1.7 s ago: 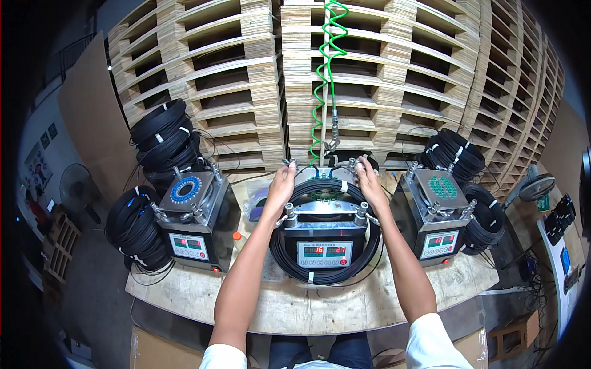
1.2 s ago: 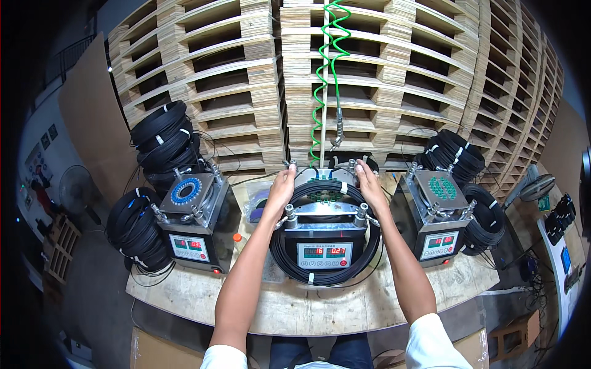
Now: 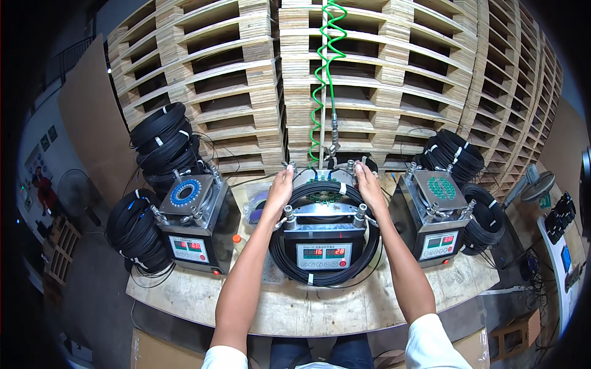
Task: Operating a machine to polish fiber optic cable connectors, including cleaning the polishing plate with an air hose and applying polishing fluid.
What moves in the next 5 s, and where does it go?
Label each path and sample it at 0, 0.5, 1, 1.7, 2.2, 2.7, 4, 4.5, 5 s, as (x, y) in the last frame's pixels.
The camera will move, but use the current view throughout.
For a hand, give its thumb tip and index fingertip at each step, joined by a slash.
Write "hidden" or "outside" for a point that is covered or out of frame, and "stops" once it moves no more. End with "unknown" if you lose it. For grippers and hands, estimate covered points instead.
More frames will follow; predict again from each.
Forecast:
left hand: (290, 166)/(289, 173) (290, 166)/(288, 173) (291, 166)/(288, 172) (291, 166)/(290, 174) (290, 165)/(292, 173) (290, 165)/(290, 173) (290, 167)/(291, 173) (287, 168)/(289, 174) (289, 156)/(292, 161)
right hand: (359, 166)/(358, 163) (358, 167)/(356, 162) (359, 168)/(357, 161) (359, 166)/(357, 162) (361, 165)/(358, 163) (360, 167)/(359, 163) (351, 158)/(362, 151) (339, 153)/(334, 155) (361, 164)/(362, 154)

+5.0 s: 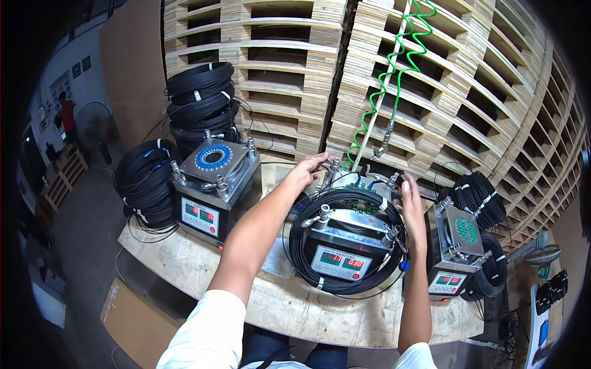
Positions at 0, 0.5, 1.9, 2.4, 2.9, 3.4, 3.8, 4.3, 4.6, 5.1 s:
left hand: (333, 152)/(333, 159) (340, 153)/(342, 155) (317, 222)/(309, 217) (341, 227)/(330, 220) (342, 214)/(329, 197) (348, 223)/(333, 187) (348, 224)/(329, 190) (346, 225)/(327, 191) (346, 226)/(328, 192) (365, 185)/(364, 175)
right hand: (407, 185)/(408, 175) (405, 194)/(406, 185) (399, 190)/(403, 180) (396, 190)/(401, 181) (409, 231)/(410, 232) (399, 245)/(404, 242) (375, 245)/(384, 246) (373, 186)/(380, 180) (370, 192)/(370, 186) (379, 189)/(384, 186)

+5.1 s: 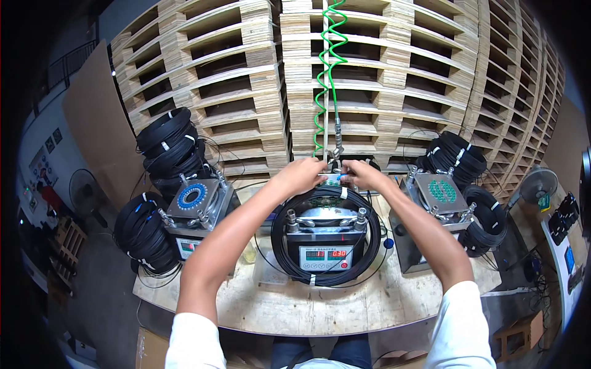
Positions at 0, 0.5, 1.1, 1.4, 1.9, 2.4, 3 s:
blue fiber cable connector: (322, 175) (325, 174) (319, 152) (303, 165) (310, 170) (327, 158) (336, 179)
blue fiber cable connector: (343, 177) (347, 176) (366, 164) (371, 153) (355, 169) (329, 178) (339, 182)
left hand: (325, 180)/(323, 172) (315, 181)/(314, 178) (315, 155)/(313, 156) (294, 164)/(306, 165) (301, 174)/(309, 165) (321, 163)/(317, 161) (331, 182)/(328, 179)
right hand: (342, 180)/(347, 176) (345, 179)/(351, 175) (369, 166)/(369, 165) (371, 157)/(366, 153) (357, 170)/(348, 169) (343, 177)/(337, 152) (344, 180)/(344, 176)

